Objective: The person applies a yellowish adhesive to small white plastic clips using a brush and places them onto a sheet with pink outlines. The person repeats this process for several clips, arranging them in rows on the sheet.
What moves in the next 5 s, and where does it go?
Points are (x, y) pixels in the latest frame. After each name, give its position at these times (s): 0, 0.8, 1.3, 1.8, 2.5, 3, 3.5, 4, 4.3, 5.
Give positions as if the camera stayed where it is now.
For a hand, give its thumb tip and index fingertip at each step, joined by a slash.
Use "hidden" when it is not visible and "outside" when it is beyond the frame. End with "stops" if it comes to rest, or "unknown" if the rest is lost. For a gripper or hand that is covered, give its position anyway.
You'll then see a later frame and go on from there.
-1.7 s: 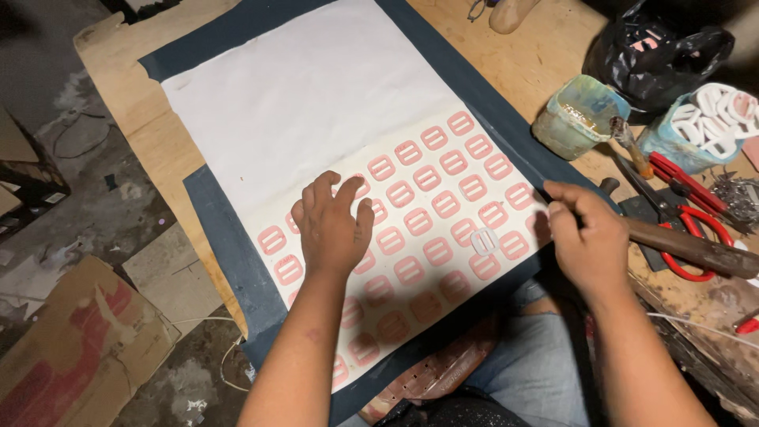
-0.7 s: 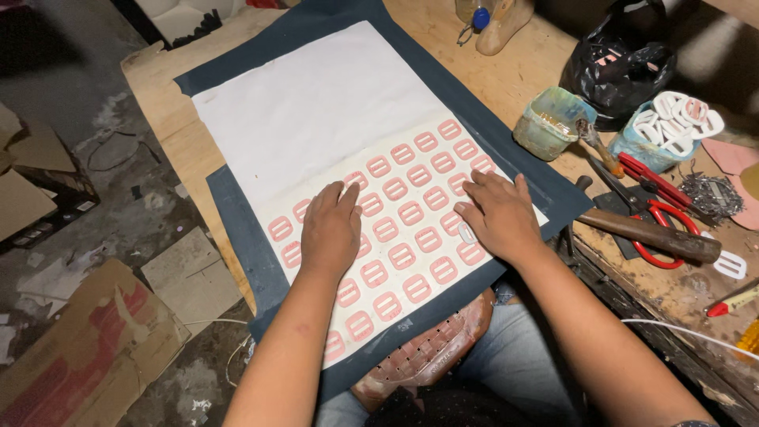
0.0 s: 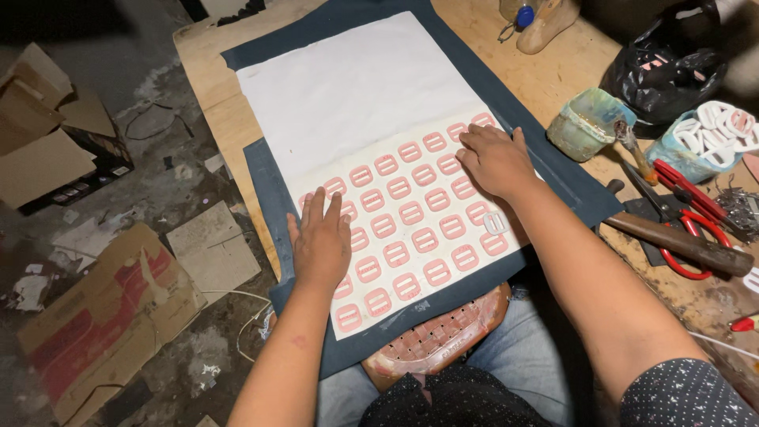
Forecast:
right hand: (459, 150)/(461, 134) (461, 292)/(468, 261) (440, 237)/(450, 214) (419, 194)/(432, 181) (400, 196)/(389, 180) (420, 234)/(403, 220) (427, 281)/(418, 263) (386, 340)/(374, 311) (379, 315)/(372, 287) (357, 246)/(351, 225)

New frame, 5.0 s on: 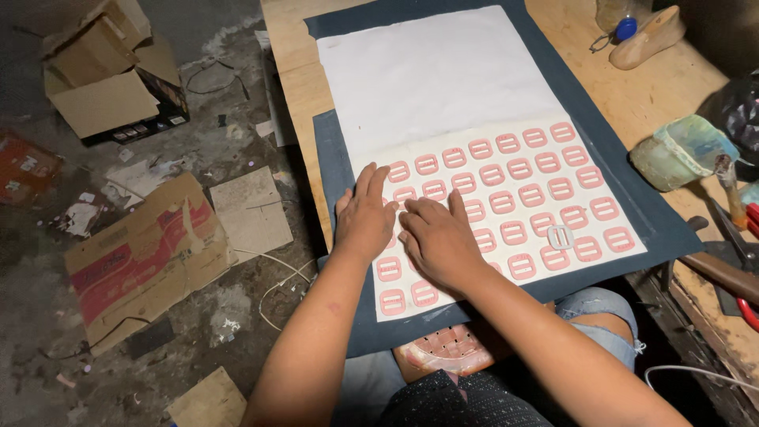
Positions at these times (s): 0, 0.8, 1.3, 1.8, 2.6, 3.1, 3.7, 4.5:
small slotted clip, white with a pink face: (560, 237) (555, 243) (520, 262) (494, 234) (486, 230) (481, 233) (523, 237) (557, 191)
small slotted clip, white with a pink face: (561, 187) (561, 187) (561, 187) (561, 187) (593, 194) outside outside outside
left hand: (392, 205)/(383, 168) (384, 209)/(382, 184) (492, 260)/(494, 251) (471, 236)/(472, 231) (462, 231)/(462, 227) (452, 236)/(452, 230) (488, 242)/(488, 239) (472, 242)/(471, 227)
right hand: (403, 236)/(401, 215) (535, 252)/(551, 239) (531, 253)/(522, 249) (569, 209)/(569, 199) (590, 198)/(597, 194) outside (524, 254)/(522, 242) (560, 193)/(582, 185)

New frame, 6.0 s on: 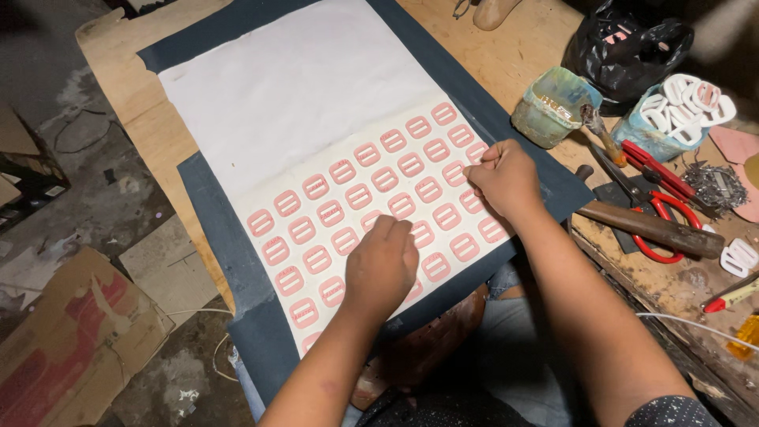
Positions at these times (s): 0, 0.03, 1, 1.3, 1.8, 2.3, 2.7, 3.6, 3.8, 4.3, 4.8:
small slotted clip, white with a pink face: (477, 153) (477, 152) (496, 150) (475, 217) (452, 303) (448, 317) (432, 308) (423, 292) (422, 290) (417, 285) (416, 286)
glue brush with orange-tipped wooden handle: (604, 136) (604, 136) (604, 136) (604, 136) (604, 136) (604, 136) (601, 135) (628, 60) (587, 72) (631, 63) (609, 133)
left hand: (410, 242)/(409, 230) (416, 240)/(415, 225) (447, 215)/(450, 182) (463, 233)/(451, 193) (428, 284)/(434, 274) (437, 302)/(435, 281) (415, 296)/(419, 279) (406, 293)/(407, 277) (405, 294)/(406, 278) (403, 292)/(402, 278) (401, 289)/(400, 273)
right hand: (467, 170)/(487, 162) (466, 171)/(487, 162) (498, 153)/(502, 147) (487, 216)/(480, 210) (474, 279)/(460, 286) (466, 307)/(457, 303) (604, 135)/(560, 144) (584, 79)/(594, 79) (560, 88)/(575, 83) (607, 86)/(614, 71) (567, 156)/(573, 142)

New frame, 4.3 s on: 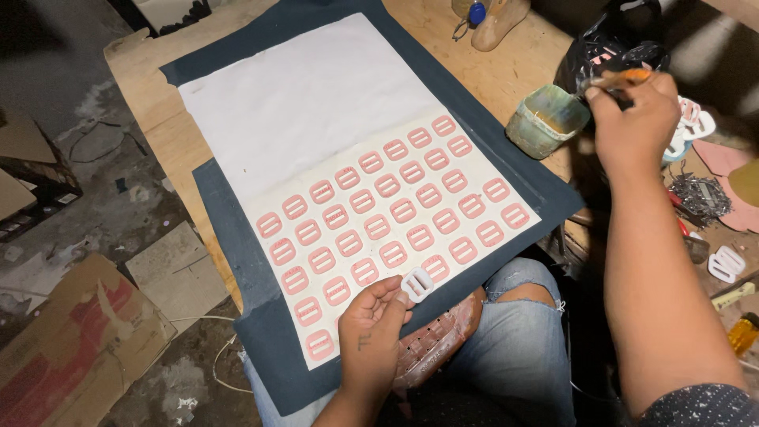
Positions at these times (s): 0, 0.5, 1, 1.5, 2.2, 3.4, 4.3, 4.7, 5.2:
small slotted clip, white with a pink face: (416, 283) (415, 280) (421, 280) (417, 271) (408, 271) (420, 280) (450, 268) (486, 156) (477, 169)
glue brush with orange-tipped wooden handle: (617, 81) (595, 142) (496, 243) (471, 286) (480, 290) (613, 148) (593, 153) stops
left hand: (402, 294)/(402, 281) (401, 291)/(400, 276) (406, 294)/(406, 279) (401, 288)/(404, 274) (390, 282)/(391, 271) (403, 289)/(403, 274) (427, 294)/(435, 284) (370, 247)/(366, 237) (375, 253)/(368, 242)
right hand: (596, 103)/(602, 89) (559, 165)/(564, 153) (465, 267)/(465, 244) (446, 303)/(446, 282) (447, 310)/(445, 293) (613, 127)/(596, 133) (465, 267)/(462, 263) (500, 156)/(500, 157) (491, 165)/(490, 168)

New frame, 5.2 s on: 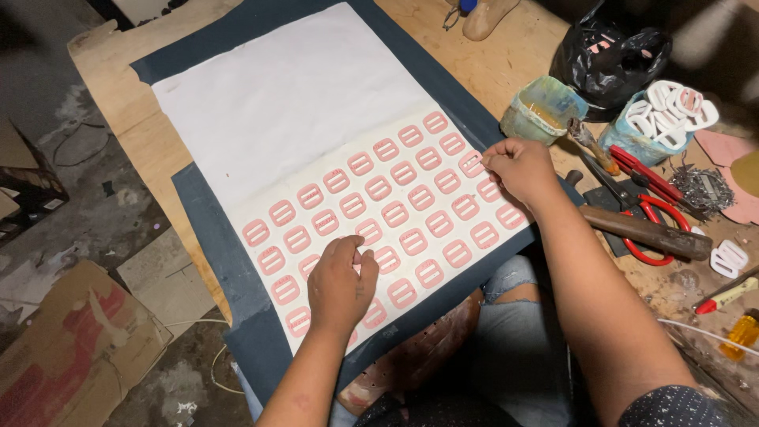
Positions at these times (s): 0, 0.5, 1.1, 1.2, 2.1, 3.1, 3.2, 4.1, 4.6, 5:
right hand: (487, 159)/(486, 162) (486, 161)/(485, 164) (485, 163)/(487, 164) (488, 162)/(489, 163) (470, 181)/(482, 164) (472, 177)/(469, 162) (472, 178)/(468, 166) (454, 183)/(458, 176) (457, 176)/(465, 158) (456, 175)/(470, 157)

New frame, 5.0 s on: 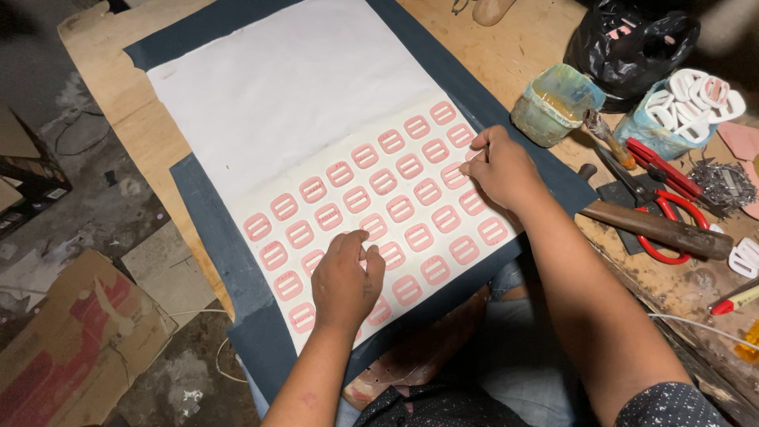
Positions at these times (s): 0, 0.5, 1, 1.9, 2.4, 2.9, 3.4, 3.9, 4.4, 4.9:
left hand: (373, 251)/(366, 238) (372, 251)/(366, 238) (372, 250)/(366, 238) (372, 251)/(366, 238) (372, 249)/(371, 237) (383, 247)/(375, 217) (384, 249)/(361, 212) (378, 244)/(357, 209) (361, 218)/(338, 183) (361, 219)/(337, 184)
right hand: (464, 168)/(479, 149) (463, 167)/(481, 153) (463, 192)/(480, 180) (452, 190)/(468, 176) (436, 203)/(441, 182) (399, 243)/(395, 200) (411, 154)/(423, 110) (407, 146)/(422, 108) (368, 159)/(382, 113) (397, 141)/(412, 103)

